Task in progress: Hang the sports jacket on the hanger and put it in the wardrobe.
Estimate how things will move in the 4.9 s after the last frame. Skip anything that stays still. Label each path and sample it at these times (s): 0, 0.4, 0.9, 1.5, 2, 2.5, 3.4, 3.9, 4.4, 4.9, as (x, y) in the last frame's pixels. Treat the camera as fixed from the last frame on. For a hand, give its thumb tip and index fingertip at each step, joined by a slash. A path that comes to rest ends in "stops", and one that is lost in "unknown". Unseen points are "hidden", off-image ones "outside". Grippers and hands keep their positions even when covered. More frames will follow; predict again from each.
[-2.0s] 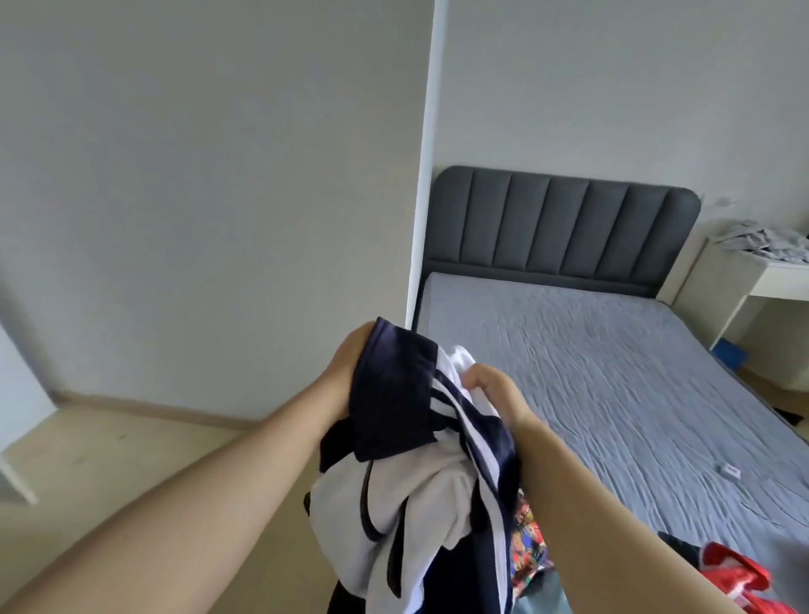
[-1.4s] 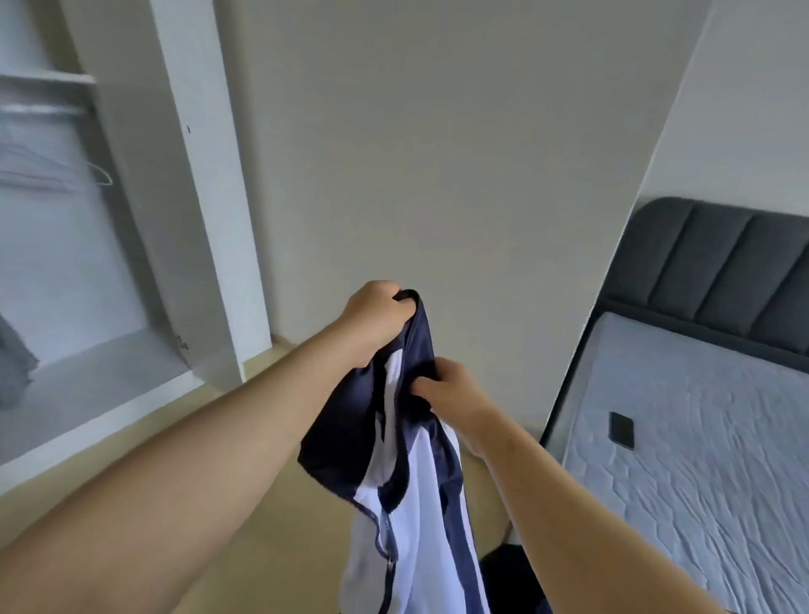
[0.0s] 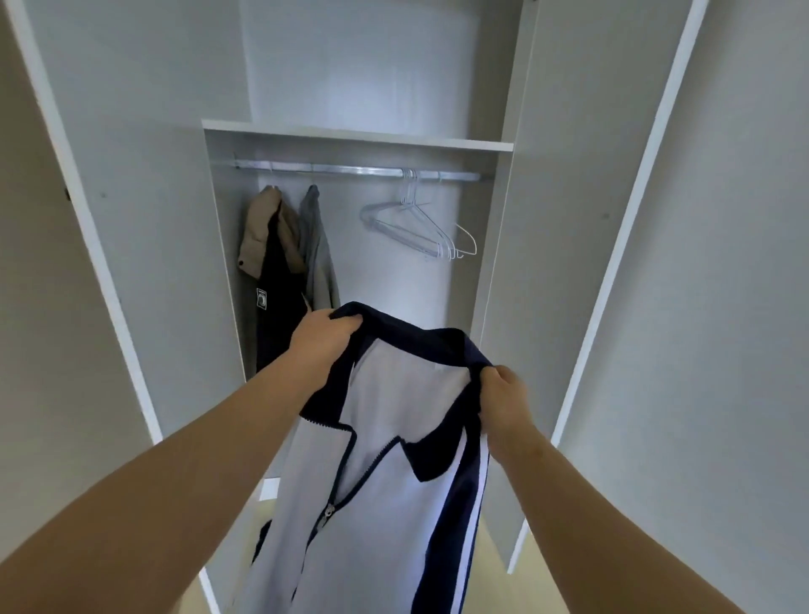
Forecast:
navy and white sports jacket: (379, 468) (386, 378) (374, 290) (377, 264) (379, 257) (357, 263) (350, 272) (338, 272) (364, 251) (376, 262)
white wire hanger: hidden hidden hidden hidden (410, 224) (403, 223) (394, 241) (395, 244) (388, 245) (390, 232)
left hand: (359, 315)/(360, 322) (340, 281)/(337, 292) (356, 224)/(358, 229) (366, 213)/(369, 216) (362, 208)/(369, 213) (352, 230)/(351, 227) (328, 216)/(330, 217) (328, 214)/(329, 215) (377, 204)/(379, 202) (375, 219)/(370, 218)
right hand: (481, 381)/(473, 384) (427, 315)/(421, 315) (399, 251)/(398, 253) (411, 218)/(407, 215) (418, 220)/(414, 216) (401, 214)/(402, 215) (393, 219)/(391, 231) (392, 229)/(400, 234) (380, 227)/(383, 224) (388, 214)/(394, 212)

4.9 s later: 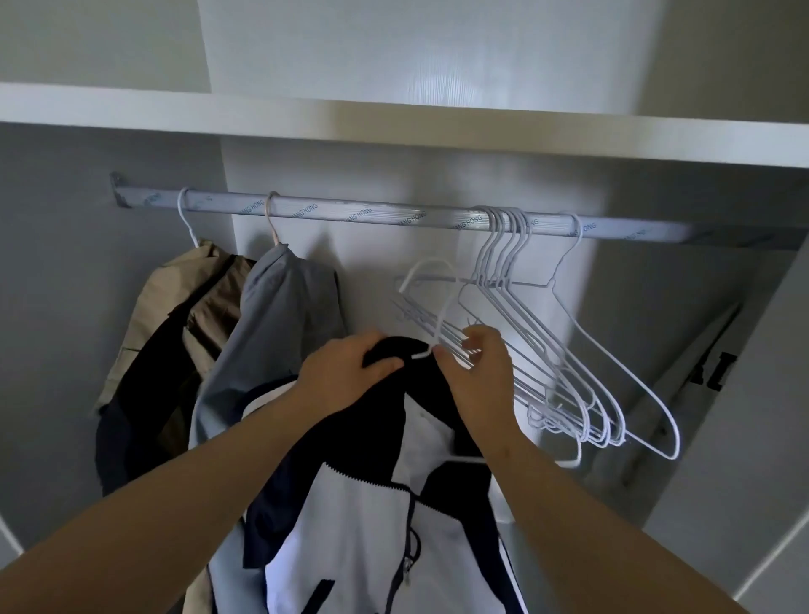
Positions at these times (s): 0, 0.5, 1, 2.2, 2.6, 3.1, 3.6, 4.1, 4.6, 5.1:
navy and white sports jacket: (386, 494) (336, 462) (322, 469) (350, 499) (376, 494) (408, 501) (428, 485) (397, 399) (343, 411) (339, 458)
white wire hanger: (436, 392) (380, 339) (312, 333) (348, 361) (353, 357) (405, 367) (421, 346) (367, 243) (325, 258) (324, 257)
left hand: (400, 352)/(391, 343) (343, 302)/(329, 312) (270, 299)/(266, 307) (354, 342)/(327, 353) (363, 340)/(341, 350) (343, 352)/(339, 343) (383, 346)/(387, 333) (293, 271)/(298, 267) (278, 288)/(281, 283) (288, 335)/(296, 331)
right hand: (435, 344)/(452, 339) (400, 432)/(424, 430) (428, 387)/(413, 387) (387, 350)/(385, 355) (425, 344)/(430, 389) (476, 374)/(488, 401) (465, 375)/(463, 378) (384, 290)/(372, 290) (327, 306)/(313, 303) (319, 371)/(313, 366)

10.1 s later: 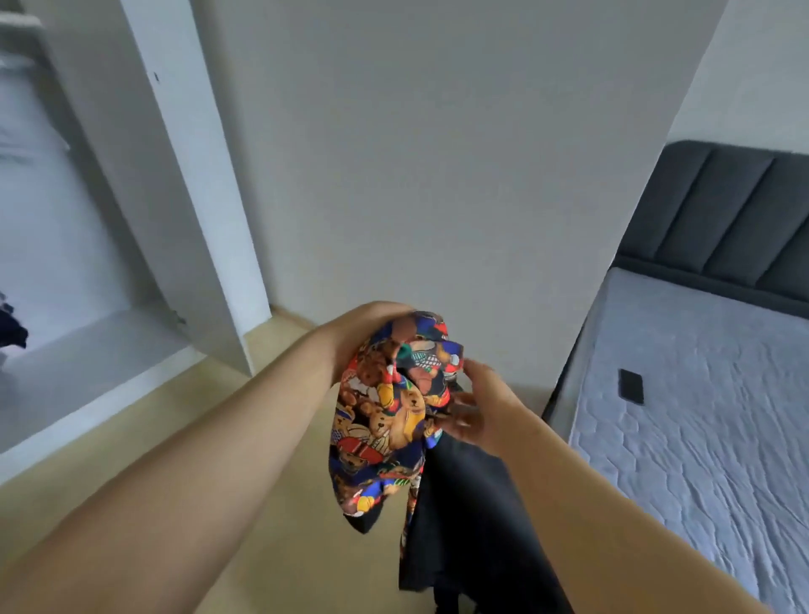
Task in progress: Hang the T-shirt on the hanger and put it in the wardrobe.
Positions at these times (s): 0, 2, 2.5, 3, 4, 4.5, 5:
black T-shirt with teddy bear print: (423, 456) outside outside outside outside outside outside
left hand: (420, 315)/(437, 341) outside outside outside outside outside outside
right hand: (455, 363)/(456, 375) outside outside outside outside outside outside

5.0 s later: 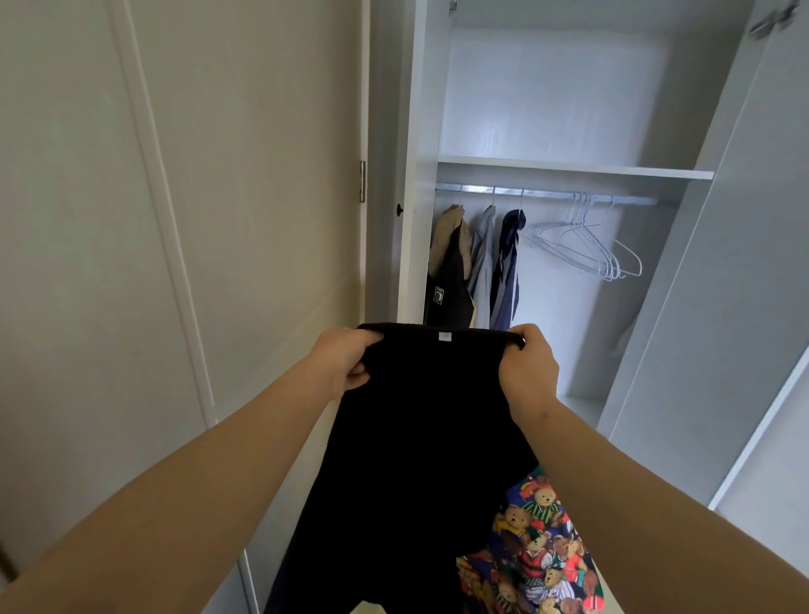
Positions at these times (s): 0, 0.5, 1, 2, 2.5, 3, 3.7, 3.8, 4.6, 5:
black T-shirt with teddy bear print: (430, 475) (454, 487) (464, 484) (571, 400) (551, 315) (536, 287) (546, 276) (546, 275) (518, 326) (536, 400)
white wire hanger: hidden hidden hidden hidden hidden (581, 233) (572, 240) (571, 238) (588, 280) (645, 341)
left hand: (380, 337)/(377, 342) (373, 346)/(395, 333) (387, 362)/(376, 357) (509, 304)/(513, 300) (535, 247)/(541, 248) (534, 237)/(536, 239) (526, 240)/(531, 240) (527, 240)/(532, 239) (517, 265)/(512, 269) (537, 311)/(538, 316)
right hand: (520, 344)/(502, 335) (551, 371)/(536, 359) (587, 372)/(573, 349) (623, 329)/(615, 322) (578, 278)/(579, 281) (593, 251)/(587, 252) (580, 237)/(578, 239) (575, 234)/(573, 235) (590, 300)/(601, 299) (638, 361)/(653, 370)

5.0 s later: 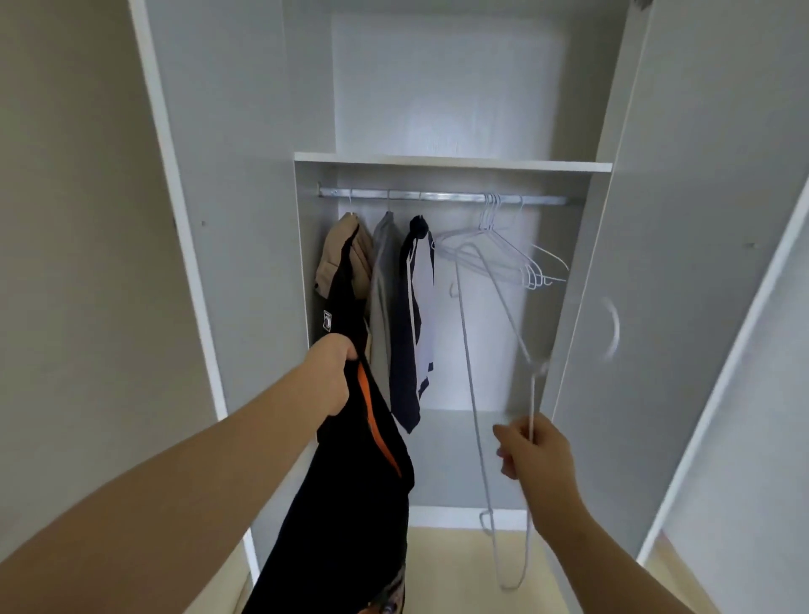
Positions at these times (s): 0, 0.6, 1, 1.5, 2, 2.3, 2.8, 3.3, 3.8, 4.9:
black T-shirt with teddy bear print: (348, 506) outside outside outside outside outside outside outside outside outside
white wire hanger: (503, 399) outside outside outside outside outside outside (5, 564) outside outside
left hand: (357, 362)/(365, 367) (175, 554)/(178, 578) (68, 557)/(27, 593) outside outside (7, 547)/(12, 553) outside/(59, 532) outside outside outside
right hand: (497, 430)/(511, 447) (457, 567)/outside outside outside (118, 552)/outside (105, 553)/outside (103, 499)/outside outside outside (222, 604)/(273, 579)

